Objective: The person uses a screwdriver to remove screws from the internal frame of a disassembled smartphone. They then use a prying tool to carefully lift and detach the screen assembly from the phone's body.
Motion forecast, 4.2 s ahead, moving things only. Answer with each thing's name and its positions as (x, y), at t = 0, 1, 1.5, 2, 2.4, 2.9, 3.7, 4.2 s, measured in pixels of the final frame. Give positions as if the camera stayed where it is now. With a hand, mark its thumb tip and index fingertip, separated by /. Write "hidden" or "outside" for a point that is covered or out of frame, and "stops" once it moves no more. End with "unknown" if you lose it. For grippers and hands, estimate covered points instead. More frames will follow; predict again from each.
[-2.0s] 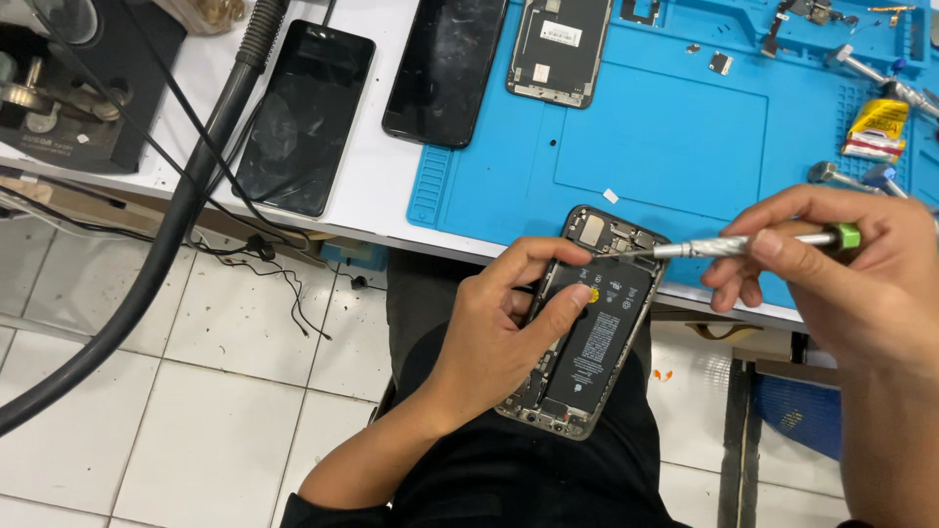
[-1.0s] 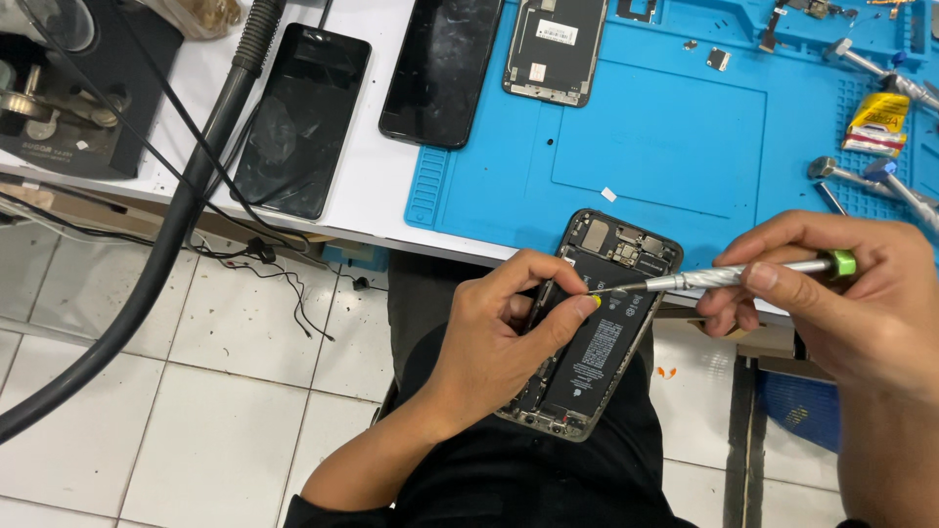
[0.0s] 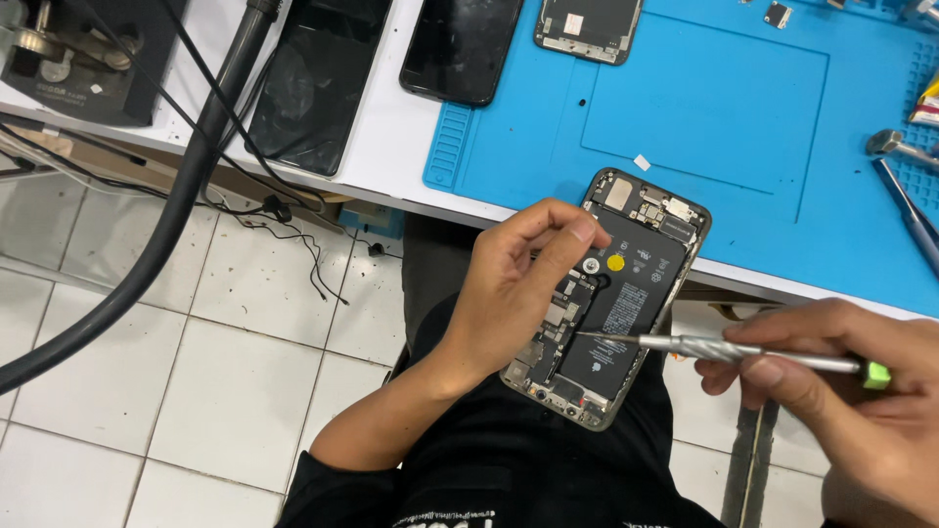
opened smartphone body with exposed battery: (606, 299) (634, 271) (659, 230) (672, 213) (671, 207) (687, 216) (597, 239) (541, 223)
silver screwdriver with green cap: (741, 353) (757, 352) (800, 360) (804, 369) (799, 363) (752, 351) (890, 150) (800, 53)
left hand: (584, 227)/(605, 246) (504, 173)/(641, 219) (485, 157)/(654, 182) (473, 156)/(663, 170) (461, 207)/(666, 171) (489, 289)/(689, 189) (554, 194)/(554, 112) (495, 177)/(515, 170)
right hand: (745, 352)/(732, 337) (758, 362)/(779, 344) (811, 363)/(823, 349) (817, 374)/(825, 358) (799, 356)/(777, 382) (760, 358)/(757, 358) (909, 159)/(892, 137) (799, 53)/(803, 48)

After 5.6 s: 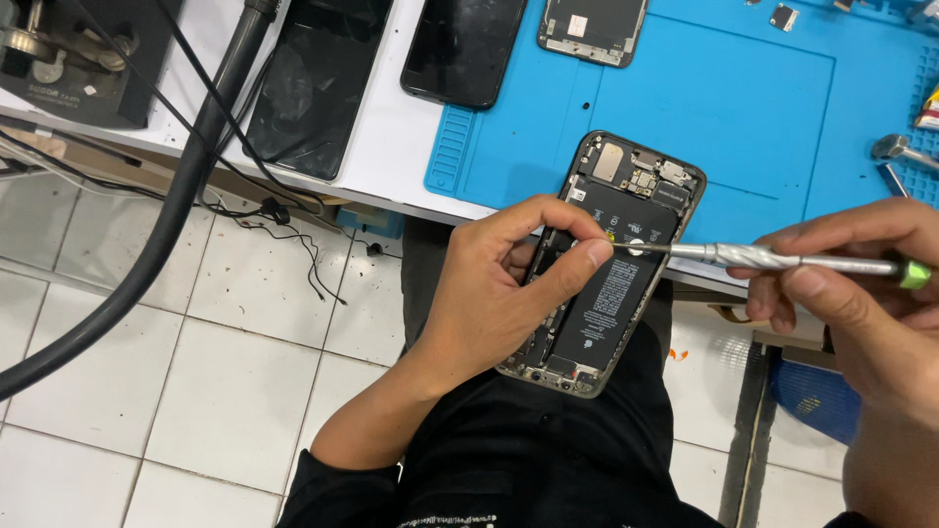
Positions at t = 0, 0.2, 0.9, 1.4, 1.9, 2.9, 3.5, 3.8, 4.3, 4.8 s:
opened smartphone body with exposed battery: (605, 265) (607, 267) (616, 269) (639, 264) (645, 252) (648, 261) (650, 265) stops
silver screwdriver with green cap: (775, 260) (781, 261) (816, 262) (842, 285) (798, 321) (750, 383) (742, 373) (744, 373) (752, 368) (759, 374)
left hand: (602, 244)/(601, 254) (602, 244)/(602, 251) (499, 183)/(611, 166) (450, 168)/(637, 170) (603, 243)/(633, 155) (599, 276)/(596, 150) (607, 278)/(607, 160) (608, 276)/(615, 164) (611, 277)/(608, 156) (628, 268)/(609, 155)
right hand: (800, 269)/(793, 239) (807, 269)/(795, 238) (842, 285)/(832, 248) (881, 308)/(866, 282) (834, 332)/(795, 333) (766, 425)/(740, 384) (737, 415)/(729, 377) (728, 396)/(733, 347) (716, 401)/(749, 341) (700, 405)/(732, 302)

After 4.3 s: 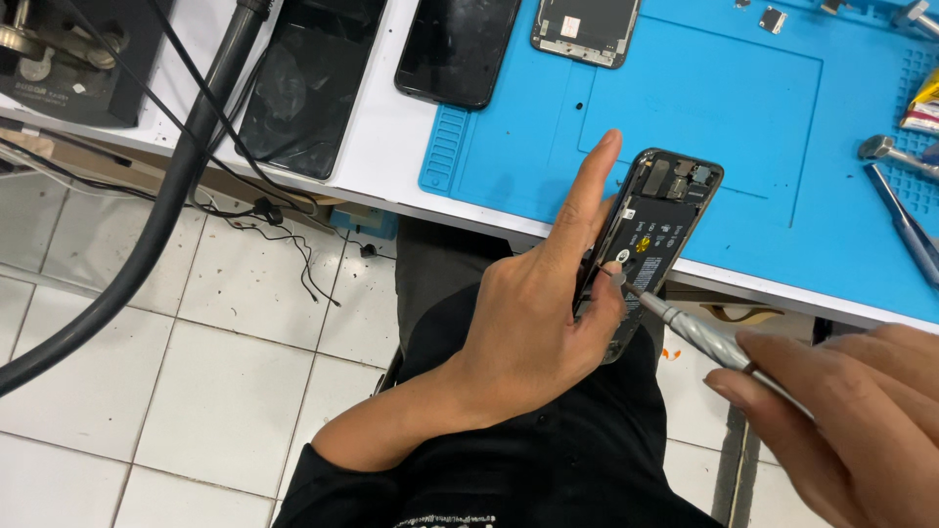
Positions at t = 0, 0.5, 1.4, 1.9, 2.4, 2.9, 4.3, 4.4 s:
opened smartphone body with exposed battery: (644, 257) (649, 258) (650, 266) (655, 273) (666, 281) (689, 300) (693, 342) (691, 342)
silver screwdriver with green cap: (744, 364) (751, 369) (730, 379) (724, 388) (718, 383) hidden (856, 287) (854, 290)
left hand: (605, 274)/(601, 154) (622, 265)/(602, 153) (620, 277)/(603, 163) (623, 283)/(609, 169) (629, 288)/(623, 174) (649, 289)/(616, 161) (660, 338)/(626, 204) (658, 337)/(623, 203)
right hand: (708, 396)/(740, 337) (693, 400)/(723, 298) (689, 391)/(701, 355) (676, 419)/(709, 357) (676, 413)/(702, 354) unknown

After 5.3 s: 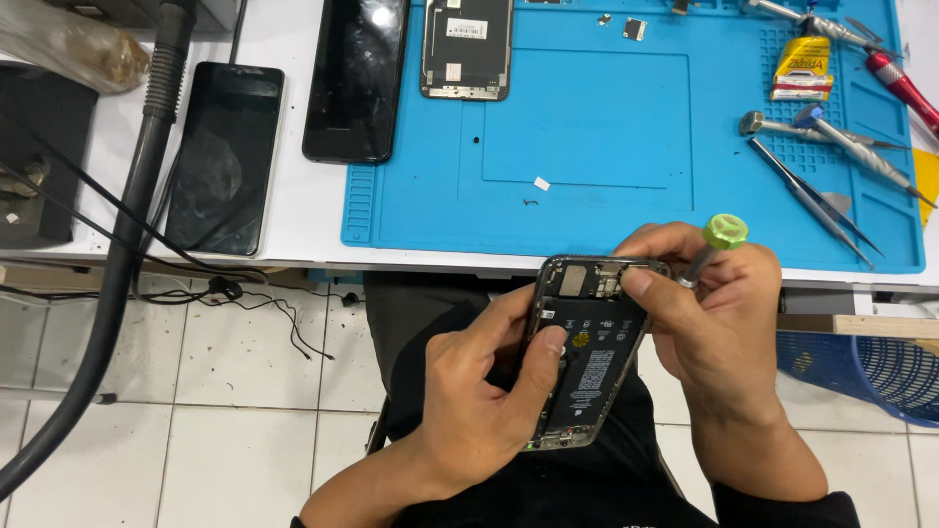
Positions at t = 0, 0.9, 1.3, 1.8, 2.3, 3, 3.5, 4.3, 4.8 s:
opened smartphone body with exposed battery: (587, 352) (609, 379) (611, 382) (611, 382) (612, 383) (598, 368) (570, 331) (558, 269) (561, 270)
silver screwdriver with green cap: (695, 268) (730, 319) (730, 324) (735, 322) (736, 323) (717, 347) (799, 290) (709, 246) (697, 259)
left hand: (556, 336)/(558, 289) (582, 398)/(578, 350) (581, 406)/(581, 357) (581, 398)/(581, 355) (580, 400)/(578, 354) (613, 357)/(579, 359) (579, 326)/(540, 332) (562, 258)/(534, 269) (564, 261)/(536, 269)
right hand: (629, 276)/(624, 266) (659, 336)/(651, 322) (663, 342)/(652, 328) (678, 354)/(657, 332) (664, 345)/(654, 331) (625, 352)/(618, 337) (868, 256)/(776, 269) (650, 247)/(673, 236) (635, 254)/(659, 245)

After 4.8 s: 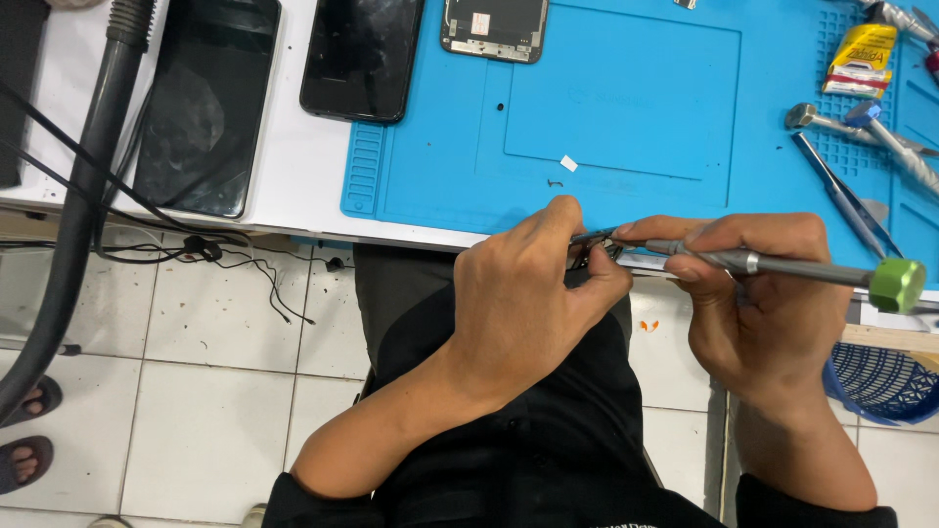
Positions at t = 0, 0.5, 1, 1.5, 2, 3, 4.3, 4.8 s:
opened smartphone body with exposed battery: (590, 261) (589, 264) (593, 267) (571, 324) (582, 364) (615, 357) (620, 377) (620, 370)
silver screwdriver with green cap: (754, 264) (755, 254) (749, 268) (871, 257) (756, 298) (765, 390) (764, 474) (772, 424)
left hand: (593, 250)/(563, 258) (591, 251)/(563, 260) (596, 250)/(566, 263) (597, 253)/(566, 264) (606, 261)/(607, 260) (640, 336)/(627, 301) (643, 359)/(611, 339) (636, 353)/(621, 320)
right hand: (681, 252)/(710, 244) (667, 242)/(700, 231) (671, 247)/(702, 234) (932, 245)/(872, 235) (700, 309)/(667, 257) (668, 356)/(690, 339) (665, 394)/(688, 366) (667, 370)/(692, 350)

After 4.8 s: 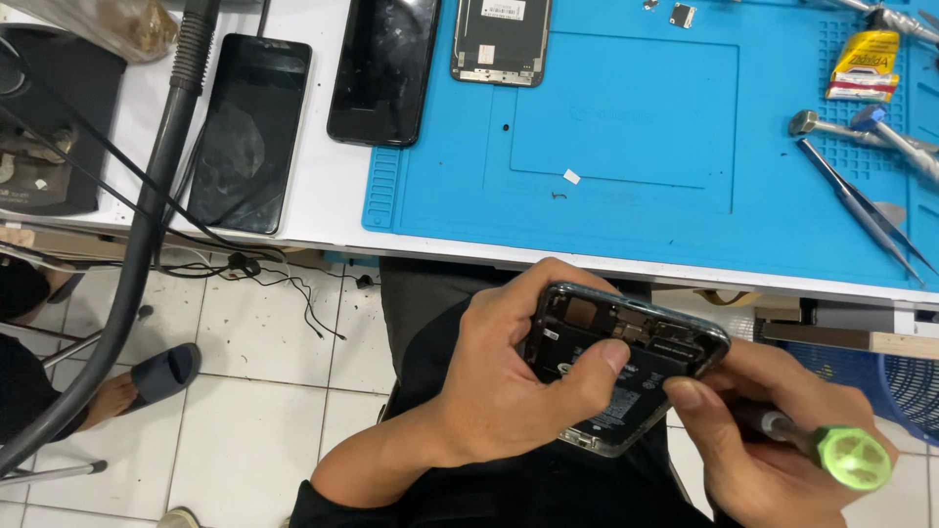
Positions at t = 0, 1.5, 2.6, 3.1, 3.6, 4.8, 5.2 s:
opened smartphone body with exposed battery: (619, 370) (605, 355) (602, 352) (635, 304) (663, 255) (640, 184) (652, 183)
silver screwdriver with green cap: (778, 425) (756, 376) (746, 363) (774, 325) (809, 296) (772, 244) (794, 256)
left hand: (622, 346)/(610, 318) (624, 313)/(605, 296) (627, 298)/(604, 293) (651, 369)/(569, 227) (638, 316)/(581, 219) (613, 248)/(621, 146) (626, 235)/(639, 158)
right hand: (671, 373)/(698, 354) (663, 342)/(686, 312) (662, 338)/(684, 306) (696, 308)/(716, 284) (737, 281)/(754, 248) (715, 228)/(704, 188) (709, 230)/(744, 180)

